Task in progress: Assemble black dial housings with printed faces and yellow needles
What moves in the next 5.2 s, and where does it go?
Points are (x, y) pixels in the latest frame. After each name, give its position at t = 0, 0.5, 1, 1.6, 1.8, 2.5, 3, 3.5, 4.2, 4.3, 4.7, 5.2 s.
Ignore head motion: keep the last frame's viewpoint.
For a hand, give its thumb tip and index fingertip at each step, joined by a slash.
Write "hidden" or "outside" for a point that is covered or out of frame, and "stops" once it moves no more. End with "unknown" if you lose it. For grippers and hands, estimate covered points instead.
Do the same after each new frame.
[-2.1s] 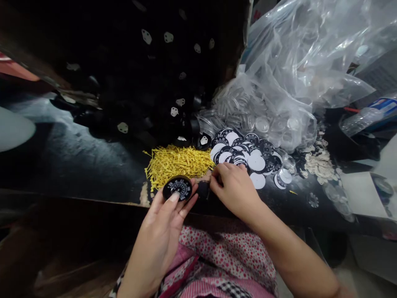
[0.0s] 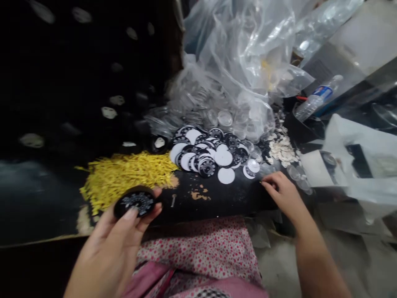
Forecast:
black round dial housing: (128, 203) (120, 205) (141, 196) (154, 188) (154, 187) (155, 201) (164, 194) (169, 194) (175, 194) (183, 189) (179, 201) (68, 287)
yellow needle: hidden hidden (167, 185) (155, 196) (157, 198) (156, 211) (162, 197) (168, 196) (175, 194) (182, 189) hidden hidden
clear plastic dial cover: hidden hidden hidden hidden hidden hidden hidden hidden (250, 143) (218, 161) (179, 199) hidden
right hand: (267, 182)/(264, 183) (165, 180)/(172, 180) (167, 186)/(170, 190) (167, 193)/(168, 199) (166, 195)/(166, 201) (169, 206)/(173, 216) (168, 198)/(166, 198) (222, 165)/(219, 165) (249, 146)/(244, 141) (227, 162)/(219, 154) (178, 177)/(180, 188) (171, 189)/(173, 198)

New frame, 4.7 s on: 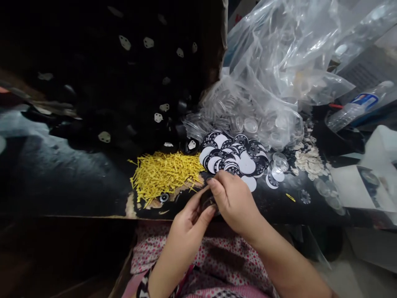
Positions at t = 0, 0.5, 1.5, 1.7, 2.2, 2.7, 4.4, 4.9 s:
black round dial housing: (208, 200) (120, 257) hidden hidden hidden hidden hidden hidden
black round dial housing: hidden hidden (147, 186) (178, 200) (190, 205) (190, 196) hidden (183, 209)
printed dial face disc: (249, 183) (249, 183) (250, 182) (250, 182) (248, 181) (214, 192) hidden (187, 208)
left hand: (211, 202)/(211, 185) (119, 261)/(123, 239) (122, 172)/(147, 170) (166, 187)/(183, 184) (178, 196)/(192, 188) (179, 188)/(194, 177) unknown
right hand: (211, 178)/(210, 188) (204, 189)/(203, 197) (249, 189)/(248, 175) (250, 188)/(252, 174) (249, 180)/(249, 174) (216, 195)/(213, 183) (199, 201)/(203, 201) (282, 203)/(284, 209)

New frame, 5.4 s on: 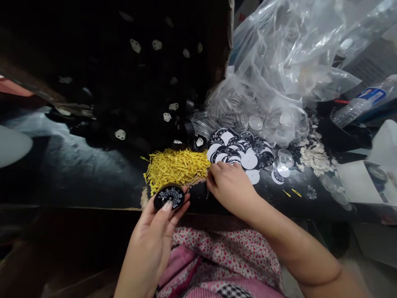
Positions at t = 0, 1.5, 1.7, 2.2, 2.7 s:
black round dial housing: (169, 198) (168, 199) (179, 194) (183, 181) (199, 183)
printed dial face disc: (170, 198) (168, 199) (179, 194) (183, 180) hidden
left hand: (172, 197)/(173, 186) (166, 198)/(163, 183) (175, 193)/(172, 182) (183, 183)/(180, 171) (205, 188)/(202, 176)
right hand: (208, 176)/(209, 177) (195, 179)/(198, 180) (193, 183)/(198, 183) (200, 187)/(204, 191) (208, 187)/(209, 193)

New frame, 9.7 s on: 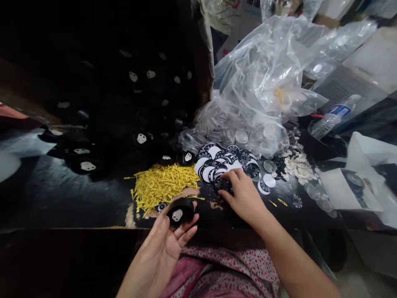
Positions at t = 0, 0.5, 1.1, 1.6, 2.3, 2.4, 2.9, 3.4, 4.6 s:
black round dial housing: (180, 213) (183, 205) (192, 205) (192, 207) (171, 214) (177, 211) (183, 202) (188, 206) (196, 200)
printed dial face disc: (222, 185) (217, 177) (195, 205) (196, 209) (172, 214) (178, 211) (183, 203) (189, 206) (198, 200)
yellow needle: hidden hidden hidden hidden hidden hidden (187, 209) (189, 212) (198, 201)
left hand: (166, 210)/(175, 199) (170, 201)/(187, 192) (189, 209)/(192, 194) (191, 213)/(192, 197) (171, 213)/(173, 201) (176, 210)/(176, 197) (180, 206)/(178, 191) (191, 212)/(190, 198) (190, 206)/(191, 192)
right hand: (223, 189)/(221, 177) (225, 175)/(219, 173) (200, 198)/(200, 197) (198, 202)/(205, 199) (199, 197)/(202, 199) (195, 200)/(200, 202) (193, 209)/(193, 213) (197, 211)/(197, 217) (224, 163)/(220, 166)

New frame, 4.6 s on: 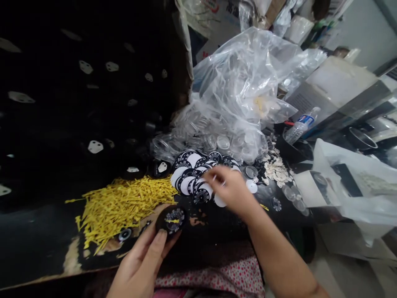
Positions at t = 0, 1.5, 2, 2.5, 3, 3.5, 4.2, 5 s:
black round dial housing: (172, 220) outside hidden hidden hidden hidden hidden hidden
black round dial housing: hidden hidden hidden hidden (158, 246) (163, 228) (164, 252) (122, 244)
printed dial face disc: hidden hidden hidden (206, 193) (188, 214) (168, 229) (167, 254) (123, 243)
left hand: (164, 230)/(166, 211) outside unknown
right hand: (204, 173)/(200, 177) (153, 229)/(152, 237) (191, 215)/(189, 208) (207, 199)/(205, 192) (195, 206)/(193, 201) (172, 220)/(175, 218) (180, 248)/(168, 237) (159, 234)/(160, 233)

